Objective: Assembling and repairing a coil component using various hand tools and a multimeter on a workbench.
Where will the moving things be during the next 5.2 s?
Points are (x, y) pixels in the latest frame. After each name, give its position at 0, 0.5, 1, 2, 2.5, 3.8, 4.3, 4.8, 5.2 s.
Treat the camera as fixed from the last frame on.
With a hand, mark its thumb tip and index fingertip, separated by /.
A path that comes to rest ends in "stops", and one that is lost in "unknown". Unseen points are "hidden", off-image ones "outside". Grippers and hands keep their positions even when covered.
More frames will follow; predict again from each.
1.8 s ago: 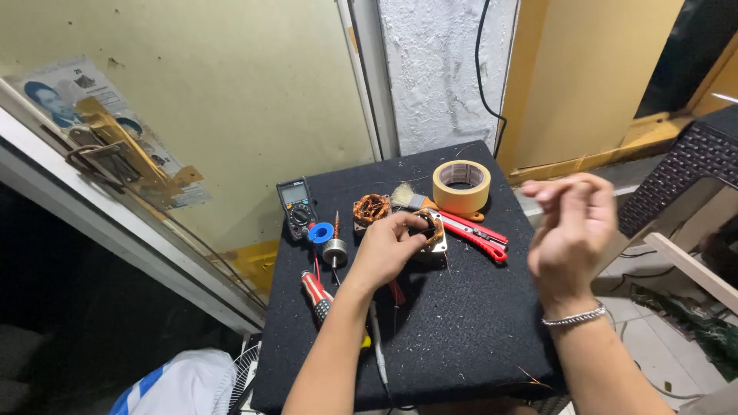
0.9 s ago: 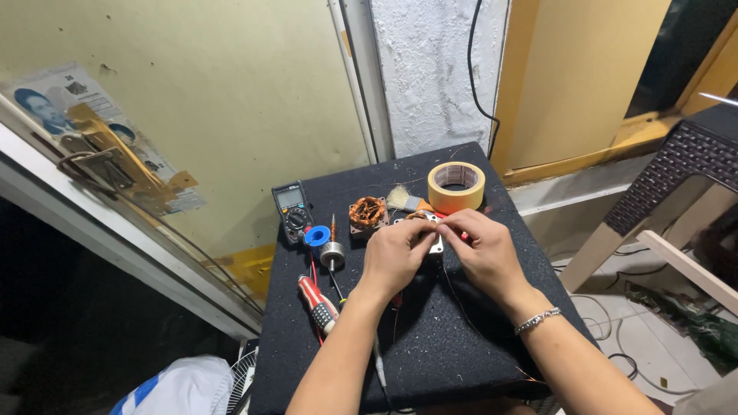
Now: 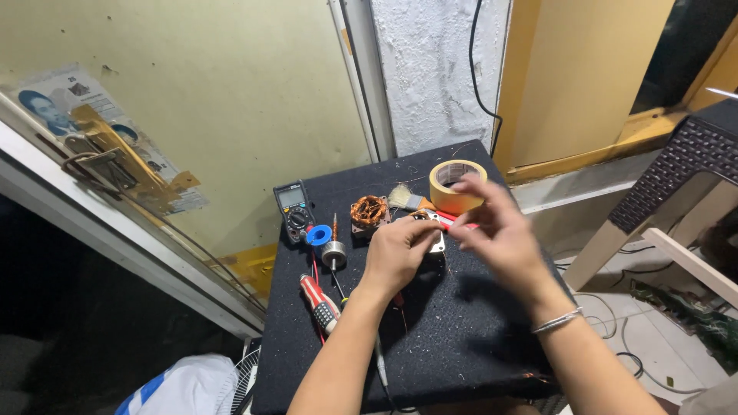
thin copper wire strand: (445, 232) (474, 212) (442, 229) (442, 225) (507, 205) (422, 221) (502, 216) (429, 232) (477, 289)
left hand: (436, 231)/(441, 229) (419, 242)/(421, 220) (433, 233)/(437, 227) (434, 232)/(436, 230) (426, 238)/(427, 232) (423, 231)/(425, 226) (421, 234)/(421, 226) stops
right hand: (451, 230)/(461, 182) (518, 188)/(498, 201) (446, 225)/(445, 197) (441, 226)/(439, 211) (564, 184)/(535, 188) (427, 239)/(423, 216) (589, 194)/(571, 181) (435, 229)/(426, 232) (553, 214)/(529, 167)

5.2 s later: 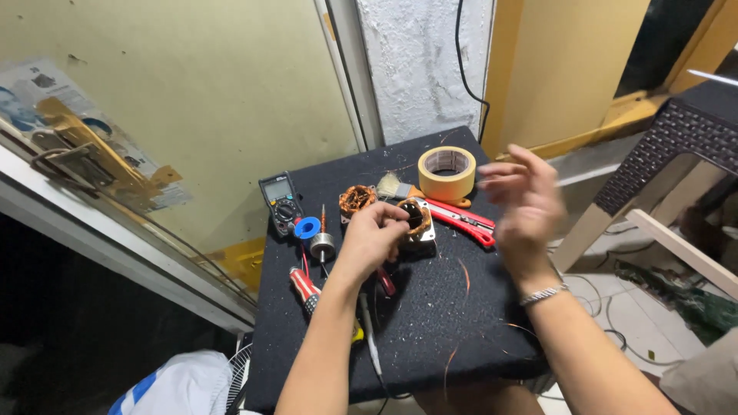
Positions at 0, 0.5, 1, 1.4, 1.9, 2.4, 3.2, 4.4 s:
thin copper wire strand: (466, 274) (468, 291) (477, 307) (454, 274) (449, 290) (404, 199) (424, 194) (406, 202)
left hand: (407, 226)/(407, 217) (416, 243)/(413, 226) (410, 230)/(411, 223) (404, 230)/(410, 222) (400, 223)/(403, 211) (355, 205)/(352, 200) (373, 190)/(384, 185) (367, 189)/(379, 182)
right hand: (540, 196)/(515, 150) (459, 188)/(446, 200) (418, 216)/(417, 218) (502, 168)/(489, 164) (414, 235)/(408, 231) (456, 185)/(443, 189) (481, 176)/(470, 180) (437, 227)/(433, 223)

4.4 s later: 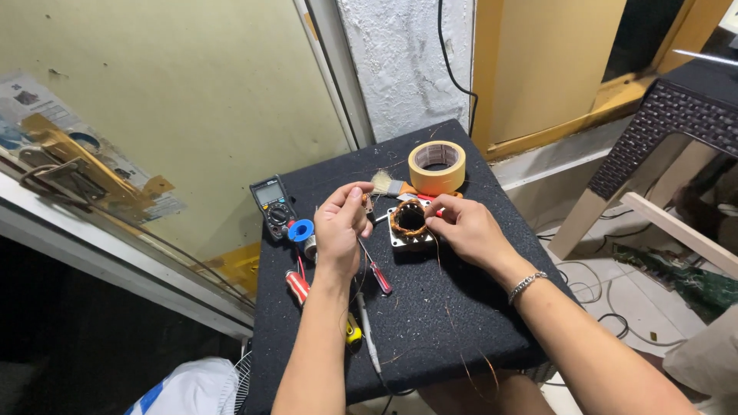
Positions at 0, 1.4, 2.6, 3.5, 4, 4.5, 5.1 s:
square silver stator with copper windings: (411, 224) (411, 224) (446, 235) (444, 244) hidden hidden (397, 229)
thin copper wire strand: (398, 199) (400, 198) (453, 205) hidden hidden hidden (408, 179)
left hand: (358, 189)/(369, 182) (362, 193)/(371, 184) (422, 224)/(429, 211) (459, 257)/(458, 243) unknown
right hand: (431, 223)/(427, 220) (435, 216)/(431, 207) (478, 186)/(475, 172) (437, 215)/(428, 204) unknown

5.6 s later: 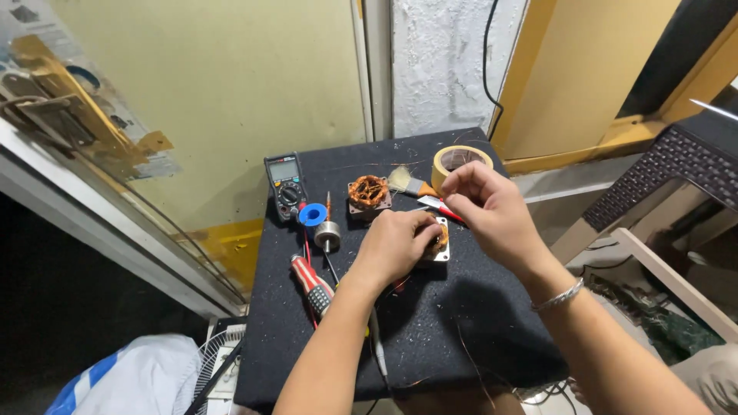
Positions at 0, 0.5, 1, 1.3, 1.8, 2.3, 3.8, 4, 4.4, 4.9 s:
thin copper wire strand: (444, 199) (450, 226) (447, 239) (447, 252) (447, 244) (448, 234) (480, 159) (561, 89) (643, 40) (440, 213)
left hand: (439, 228)/(439, 229) (430, 226)/(430, 231) (426, 229)/(421, 232) (427, 231)/(426, 234) (423, 232)/(419, 236) (437, 222)/(437, 226) (432, 234)/(434, 230) (425, 228)/(430, 203) (450, 230)/(457, 231) (436, 209)/(444, 204)
right hand: (448, 200)/(439, 187) (455, 226)/(453, 225) (450, 239)/(452, 242) (450, 248)/(453, 253) (451, 241)/(454, 246) (449, 234)/(448, 237) (490, 143)/(482, 160) (616, 59)/(581, 86) outside/(710, 47) (428, 225)/(423, 230)

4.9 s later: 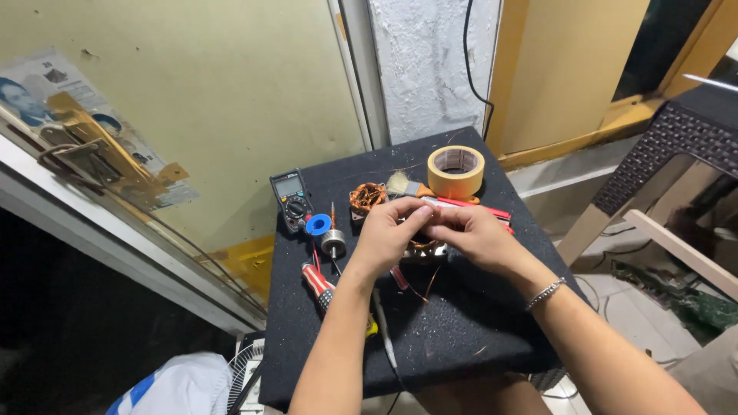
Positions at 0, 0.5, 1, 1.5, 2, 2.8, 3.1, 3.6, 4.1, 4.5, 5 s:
thin copper wire strand: (434, 212) (431, 199) (471, 151) (548, 79) (537, 131) (411, 225) (419, 235) (514, 139) (598, 224) (591, 161) (440, 214)
left hand: (429, 208)/(436, 203) (411, 206)/(413, 202) (394, 199)/(415, 185) (393, 198)/(409, 182) (419, 213)/(424, 200) (410, 204)/(416, 200) (408, 203)/(414, 198) (426, 217)/(423, 208) (434, 227)/(436, 224) (446, 232)/(445, 233) (438, 209)/(440, 204)
right hand: (423, 225)/(419, 229) (447, 199)/(441, 198) (480, 135)/(474, 145) (564, 71)/(560, 89) outside (415, 243)/(433, 256) (430, 241)/(424, 253) (502, 154)/(517, 188) (567, 115)/(613, 171) (619, 36)/(569, 103) (442, 223)/(430, 202)

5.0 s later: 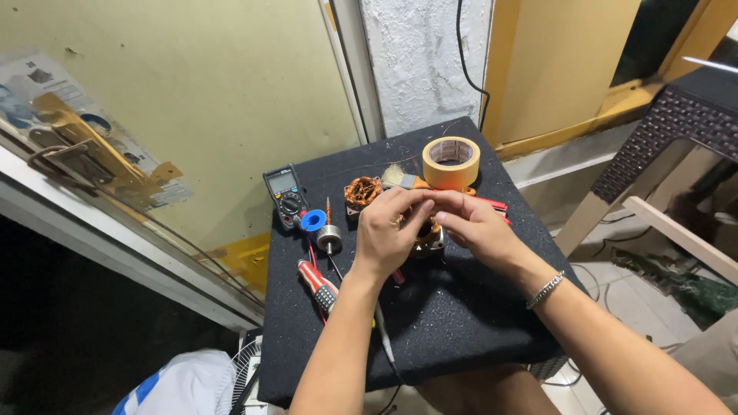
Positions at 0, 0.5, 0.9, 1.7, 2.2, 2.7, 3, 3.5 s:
thin copper wire strand: (435, 207) (458, 208) (438, 173) (443, 149) (568, 135) (522, 223) (434, 290) (687, 225)
left hand: (432, 202)/(434, 197) (437, 242)/(430, 229) (440, 246)/(434, 229) (422, 202)/(424, 205) (301, 180)/(311, 192) (103, 310)/(146, 306) outside outside
right hand: (437, 217)/(425, 195) (467, 193)/(460, 198) (446, 168)/(438, 169) (461, 154)/(441, 141) (607, 123)/(581, 139) outside outside outside

